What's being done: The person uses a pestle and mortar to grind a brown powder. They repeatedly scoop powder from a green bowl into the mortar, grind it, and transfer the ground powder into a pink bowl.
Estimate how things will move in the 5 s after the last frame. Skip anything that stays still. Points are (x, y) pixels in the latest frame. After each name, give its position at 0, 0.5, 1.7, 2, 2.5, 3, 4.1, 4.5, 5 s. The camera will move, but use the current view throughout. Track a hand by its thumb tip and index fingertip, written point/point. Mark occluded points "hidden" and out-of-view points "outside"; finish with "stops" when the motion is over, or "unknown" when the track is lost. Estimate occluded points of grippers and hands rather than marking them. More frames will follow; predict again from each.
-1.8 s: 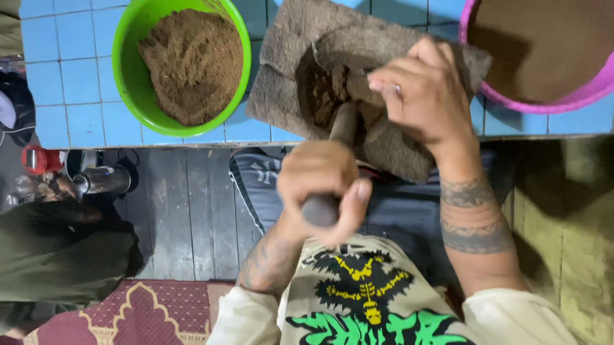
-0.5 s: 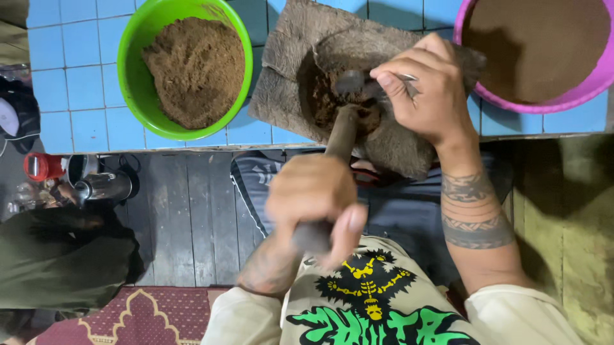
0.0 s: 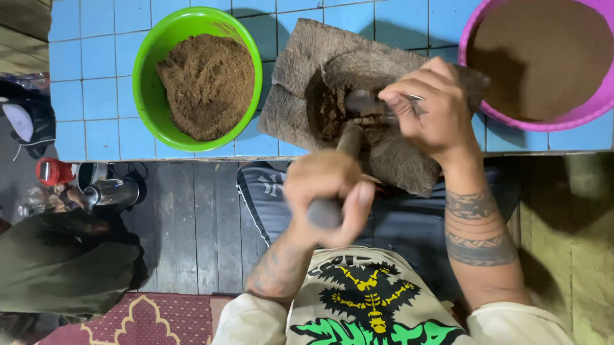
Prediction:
wooden pestle: (343, 155) (329, 187) (346, 145) (332, 180) (335, 171) (344, 166) (342, 166) (340, 166) (340, 148)
metal spoon: (380, 100) (379, 100) (382, 88) (368, 113) (373, 114) (371, 110) (375, 109) (368, 110) (372, 92)
left hand: (369, 184)/(347, 207) (357, 267)/(337, 281) (381, 173)/(357, 192) (364, 249)/(339, 262) (369, 226)/(342, 243) (379, 217)/(353, 232) (364, 214)/(338, 233) (372, 220)/(344, 236) (379, 182)/(361, 202)
right hand: (385, 95)/(382, 99) (380, 94)/(382, 98) (383, 89)/(381, 88) (369, 107)/(374, 112) (371, 106)/(379, 112) (372, 108)/(381, 117) (374, 99)/(379, 109) (369, 108)/(370, 111) (375, 93)/(378, 95)

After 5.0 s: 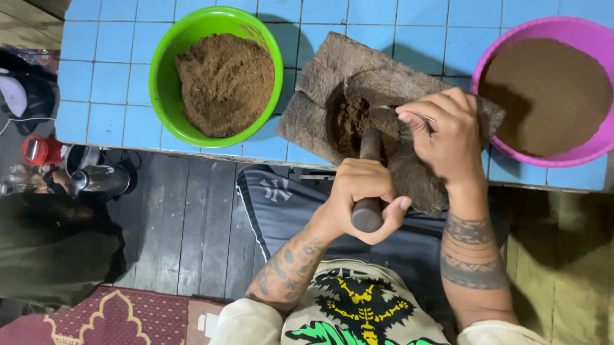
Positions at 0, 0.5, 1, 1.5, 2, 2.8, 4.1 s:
wooden pestle: (369, 160) (364, 159) (365, 158) (364, 160) (370, 156) (362, 177) (381, 150)
metal spoon: (395, 110) (390, 106) (371, 116) (383, 114) (392, 112) (392, 116) (404, 113)
left hand: (408, 197)/(383, 215) (397, 195)/(372, 213) (397, 193)/(372, 210) (395, 195)/(371, 212) (406, 188)/(379, 209) (395, 232)/(363, 252) (406, 176)/(378, 200)
right hand: (399, 112)/(401, 113) (398, 114)/(394, 113) (382, 137)/(378, 123) (388, 127)/(385, 122) (393, 119)/(393, 119) (393, 117)/(395, 118) (405, 111)/(407, 114)

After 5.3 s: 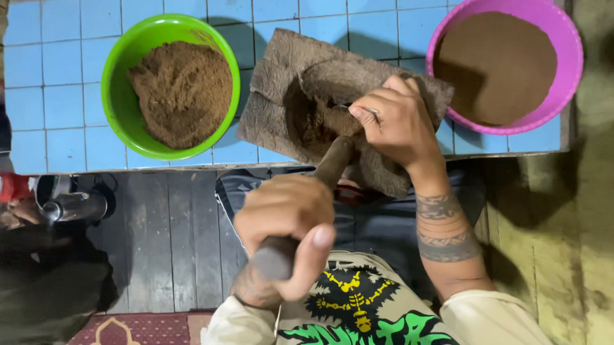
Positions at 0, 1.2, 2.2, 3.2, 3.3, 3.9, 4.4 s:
wooden pestle: (321, 180) (316, 177) (320, 173) (327, 185) (328, 173) (329, 151) (329, 161)
metal spoon: (350, 107) (350, 103) (348, 120) (350, 121) (352, 110) (359, 101) (351, 110)
left hand: (332, 222)/(317, 256) (355, 229)/(327, 244) (345, 208)/(318, 235) (362, 240)/(329, 255) (364, 217)/(334, 235) (353, 173)/(331, 193) (353, 188)/(329, 211)
right hand: (348, 108)/(354, 116) (354, 109)/(351, 104) (349, 113)/(349, 120) (350, 113)/(354, 118) (356, 114)/(356, 110) (362, 109)/(360, 101) (356, 110)/(351, 110)

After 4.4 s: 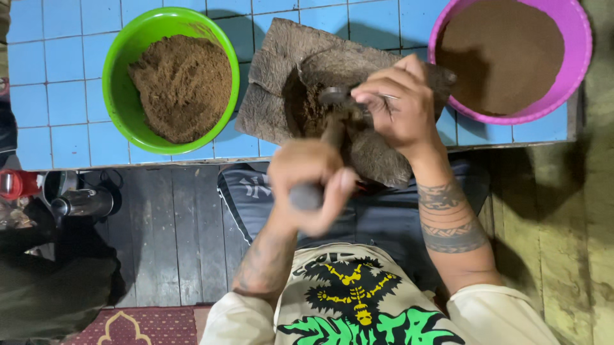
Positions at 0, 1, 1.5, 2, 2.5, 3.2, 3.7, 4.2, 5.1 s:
wooden pestle: (328, 144) (327, 158) (326, 146) (314, 159) (320, 159) (332, 137) (341, 136) (327, 147) (320, 161)
metal spoon: (353, 95) (351, 98) (350, 100) (346, 106) (350, 107) (349, 89) (363, 94) (359, 106) (351, 104)
left hand: (352, 171)/(328, 195) (355, 205)/(325, 227) (343, 177)/(313, 201) (328, 221)/(304, 241) (337, 223)/(312, 242) (354, 161)/(332, 184) (370, 159)/(345, 184) (345, 178)/(319, 203) (332, 222)/(303, 237)
right hand: (358, 95)/(353, 95) (355, 94)/(351, 96) (357, 95)/(353, 98) (351, 96)/(350, 107) (347, 98)/(350, 103) (358, 100)/(349, 92) (366, 93)/(363, 96) (359, 97)/(363, 101) (352, 93)/(358, 105)

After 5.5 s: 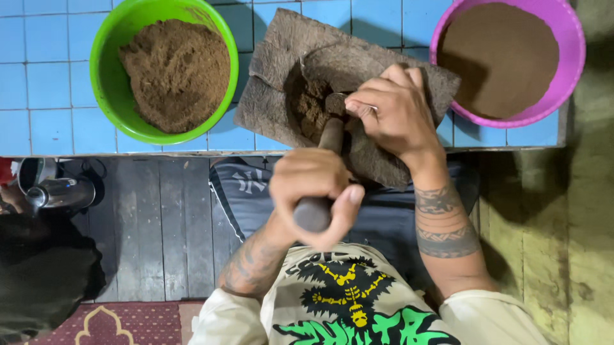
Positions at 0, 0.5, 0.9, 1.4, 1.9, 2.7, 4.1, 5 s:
wooden pestle: (329, 149) (336, 142) (342, 142) (338, 140) (337, 141) (330, 146) (338, 136) (338, 137)
metal spoon: (349, 104) (357, 99) (353, 90) (339, 98) (338, 98) (348, 91) (340, 77) (342, 77)
left hand: (359, 187)/(331, 208) (364, 177)/(338, 203) (387, 183)/(360, 199) (371, 181)/(348, 198) (370, 175)/(349, 199) (361, 182)/(341, 203) (365, 171)/(340, 188) (365, 172)/(343, 187)
right hand: (348, 102)/(348, 107) (363, 88)/(360, 104) (353, 108)/(348, 96) (344, 115)/(344, 114) (337, 116)/(338, 109) (355, 85)/(351, 91) (336, 69)/(338, 67) (339, 65)/(343, 68)

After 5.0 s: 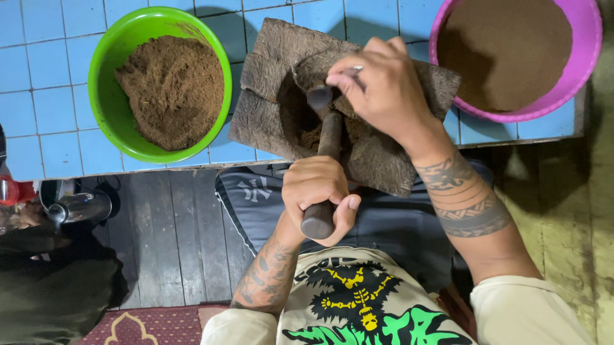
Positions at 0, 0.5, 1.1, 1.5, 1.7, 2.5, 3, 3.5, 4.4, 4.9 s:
wooden pestle: (328, 157) (331, 158) (331, 157) (331, 159) (330, 163) (317, 195) (312, 196) (313, 191) (321, 183) (324, 177)
metal spoon: (334, 86) (326, 103) (341, 76) (339, 107) (343, 89) (363, 102) (352, 107) (352, 109) stops
left hand: (357, 193)/(337, 208) (360, 197)/(337, 211) (359, 195)/(337, 211) (358, 195)/(339, 214) (359, 200)/(335, 215) (338, 257)/(316, 269) (315, 255)/(285, 261) (344, 267)/(306, 278) (350, 225)/(316, 245) (358, 220)/(324, 245)
right hand: (329, 75)/(333, 77) (319, 98)/(323, 99) (340, 71)/(341, 73) (337, 112)/(338, 111) (345, 99)/(343, 93) (362, 94)/(367, 99) (346, 101)/(353, 103) (353, 93)/(356, 105) (346, 103)/(346, 109) (344, 101)/(351, 106)

